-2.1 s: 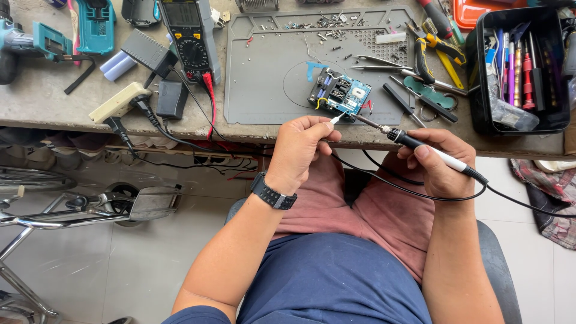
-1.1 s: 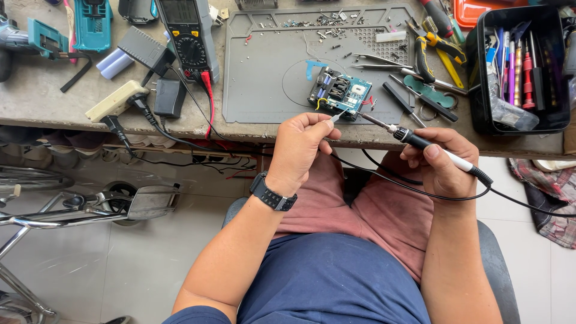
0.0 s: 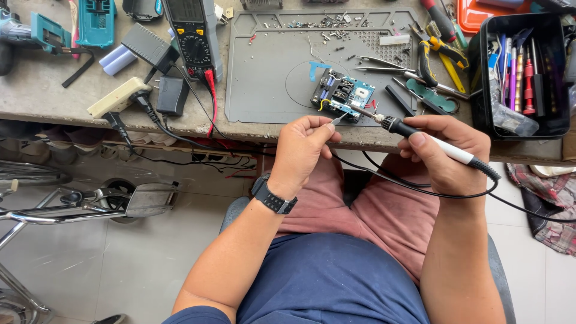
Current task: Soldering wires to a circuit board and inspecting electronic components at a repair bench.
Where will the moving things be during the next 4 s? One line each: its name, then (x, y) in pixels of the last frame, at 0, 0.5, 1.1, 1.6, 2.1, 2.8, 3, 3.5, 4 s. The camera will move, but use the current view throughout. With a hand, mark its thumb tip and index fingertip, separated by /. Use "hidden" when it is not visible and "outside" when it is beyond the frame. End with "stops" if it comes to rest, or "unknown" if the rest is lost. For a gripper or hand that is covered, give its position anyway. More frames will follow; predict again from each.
soldering iron: (425, 140) (414, 139) (405, 137) (403, 137) (401, 142) (387, 153) (384, 154) (418, 150) (334, 19)
metal tweezers: (336, 121) (319, 115) (322, 113) (321, 112) (321, 112) (321, 110) (321, 109) (316, 103) (257, 101)
small blue circuit board: (351, 94) (351, 94) (351, 94) (351, 94) (351, 94) (351, 94) (351, 94) (342, 79) (283, 77)
left hand: (331, 126)/(334, 126) (314, 120)/(317, 121) (316, 118)/(322, 119) (315, 116)/(319, 117) (314, 117)/(319, 117) (317, 115)/(318, 114) (318, 114)/(319, 113) (310, 108)/(314, 108) (251, 107)/(255, 103)
right hand: (412, 133)/(409, 120) (406, 134)/(403, 122) (399, 134)/(395, 123) (397, 133)/(393, 121) (394, 142)/(392, 129) (376, 154)/(375, 139) (372, 157)/(371, 143) (408, 148)/(407, 138) (315, 18)/(313, 1)

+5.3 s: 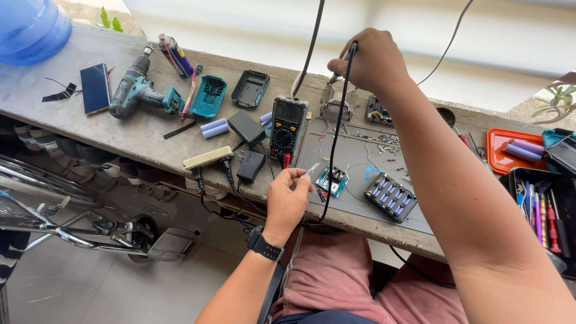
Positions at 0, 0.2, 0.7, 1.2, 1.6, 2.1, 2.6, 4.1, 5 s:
metal tweezers: (307, 173) (303, 175) (352, 235) (367, 261) (382, 216) (389, 207) stops
purple cell pack in black holder: (391, 197) (391, 197) (391, 197) (394, 196) (431, 210) (430, 206) (428, 212) (347, 221) (358, 198)
battery pack with blue circuit board: (377, 112) (377, 112) (377, 112) (377, 112) (377, 112) (377, 112) (377, 112) (377, 112) (431, 166)
left hand: (307, 177)/(310, 177) (302, 183)/(303, 179) (348, 239)/(351, 234) (365, 266)/(366, 255) (379, 223)/(383, 215) (385, 207)/(386, 204) (382, 209)/(384, 199) (326, 184)/(369, 194) (340, 169)/(378, 173)
right hand: (331, 67)/(342, 67) (327, 78)/(340, 81) (395, 214)/(412, 178) (396, 216)/(413, 180) (472, 220)/(442, 208) (472, 217)/(436, 210) (467, 229)/(445, 217) (387, 126)/(385, 84) (447, 158)/(431, 156)

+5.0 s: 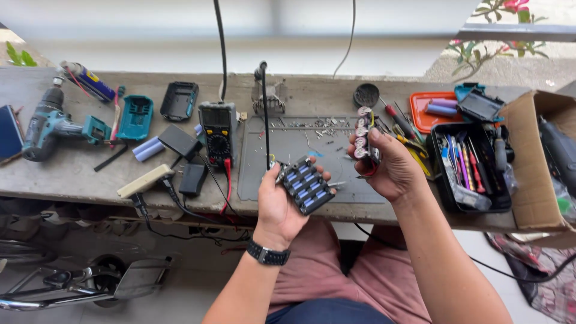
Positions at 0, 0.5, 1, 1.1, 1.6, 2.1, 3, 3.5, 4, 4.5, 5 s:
purple cell pack in black holder: (306, 186) (312, 183) (318, 189) (321, 189) (329, 193) (317, 190) (267, 193) (266, 191) (235, 187) (188, 177) (139, 141)
battery pack with blue circuit board: (364, 140) (366, 170) (385, 174) (386, 179) (372, 184) (366, 182) (313, 94) (313, 93) (310, 89) (317, 90) (317, 90)
left hand: (277, 163)/(313, 159) (288, 156)/(319, 160) (293, 158)/(325, 166) (297, 155)/(330, 164) (312, 159)/(340, 169) (300, 164)/(326, 169) (240, 169)/(274, 168) (239, 169)/(274, 166) (231, 178)/(229, 161) (179, 172)/(172, 161) (131, 138)/(122, 132)
right hand: (369, 131)/(358, 132) (403, 149)/(370, 154) (423, 149)/(377, 152) (412, 154)/(371, 160) (397, 158)/(361, 163) (394, 163)/(366, 159) (309, 74)/(310, 86) (305, 72)/(307, 80) (299, 90)/(314, 76) (310, 107)/(315, 88) (333, 184)/(331, 181)

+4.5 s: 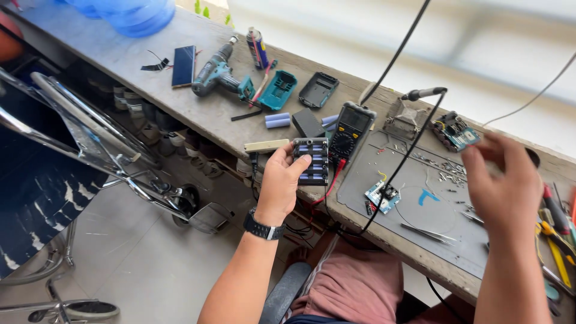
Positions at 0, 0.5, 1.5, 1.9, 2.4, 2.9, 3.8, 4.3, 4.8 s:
purple cell pack in black holder: (311, 162) (285, 115) (311, 104) (317, 87) (320, 87) (317, 95) stops
left hand: (308, 156)/(304, 143) (282, 110)/(275, 102) (306, 98)/(303, 86) (311, 75)/(304, 74) (311, 83)/(307, 78) (360, 181)/(363, 183) (377, 278)/(382, 267) (360, 273)/(364, 273) (347, 255)/(353, 258)
right hand: (470, 153)/(483, 136) (444, 236)/(442, 232) (436, 240)/(436, 237) (434, 241)/(434, 238) (432, 239)/(434, 236) (435, 243)/(434, 241) (452, 239)/(444, 236) (454, 241)/(447, 240) (449, 239)/(442, 236)

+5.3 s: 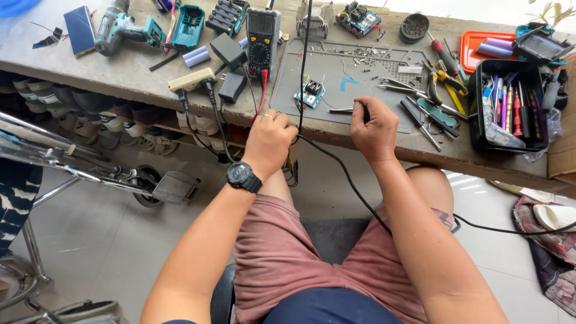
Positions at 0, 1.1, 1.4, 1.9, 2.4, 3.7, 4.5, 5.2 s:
metal tweezers: (342, 111) (358, 108) (352, 102) (338, 95) (335, 92) (327, 99) stops
battery pack with blue circuit board: (358, 19) (354, 19) (355, 16) (383, 81) (360, 116) (362, 108) stops
slim black screwdriver: (437, 122) hidden hidden hidden hidden (418, 105) (407, 87) (390, 88)
left hand: (289, 129)/(289, 138) (351, 113)/(354, 107) (341, 109)/(341, 105) (331, 103)/(330, 101) (325, 99)/(326, 98) (373, 130)/(357, 88) (377, 134)/(353, 91) (376, 134)/(353, 89)
right hand: (360, 101)/(355, 101) (350, 32)/outside (353, 26)/outside (384, 97)/(385, 45) (379, 122)/(352, 97) (426, 114)/(423, 107) (399, 92)/(433, 55) (377, 90)/(388, 65)

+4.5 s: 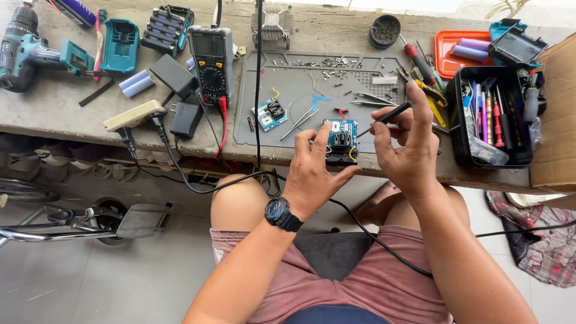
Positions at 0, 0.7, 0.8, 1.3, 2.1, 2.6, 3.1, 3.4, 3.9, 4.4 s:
slim black screwdriver: (388, 117) (369, 120) (372, 117) (376, 121) (383, 120) (405, 112) (452, 115) (398, 118) (356, 115) (351, 114)
left hand: (359, 167)/(328, 122) (358, 167)/(328, 121) (358, 167)/(328, 121) (351, 154)/(332, 125) (351, 139)/(353, 137) (354, 138)/(350, 135) (362, 114)/(368, 118) (317, 127)/(324, 121) (322, 141)/(328, 133) (319, 141)/(326, 134)
right hand: (380, 124)/(416, 87) (356, 125)/(367, 98) (365, 116)/(371, 100) (371, 118)/(374, 102) (387, 109)/(384, 97) (411, 111)/(424, 82) (456, 116)/(479, 92) (397, 116)/(416, 90) (354, 115)/(362, 90) (348, 114)/(353, 90)

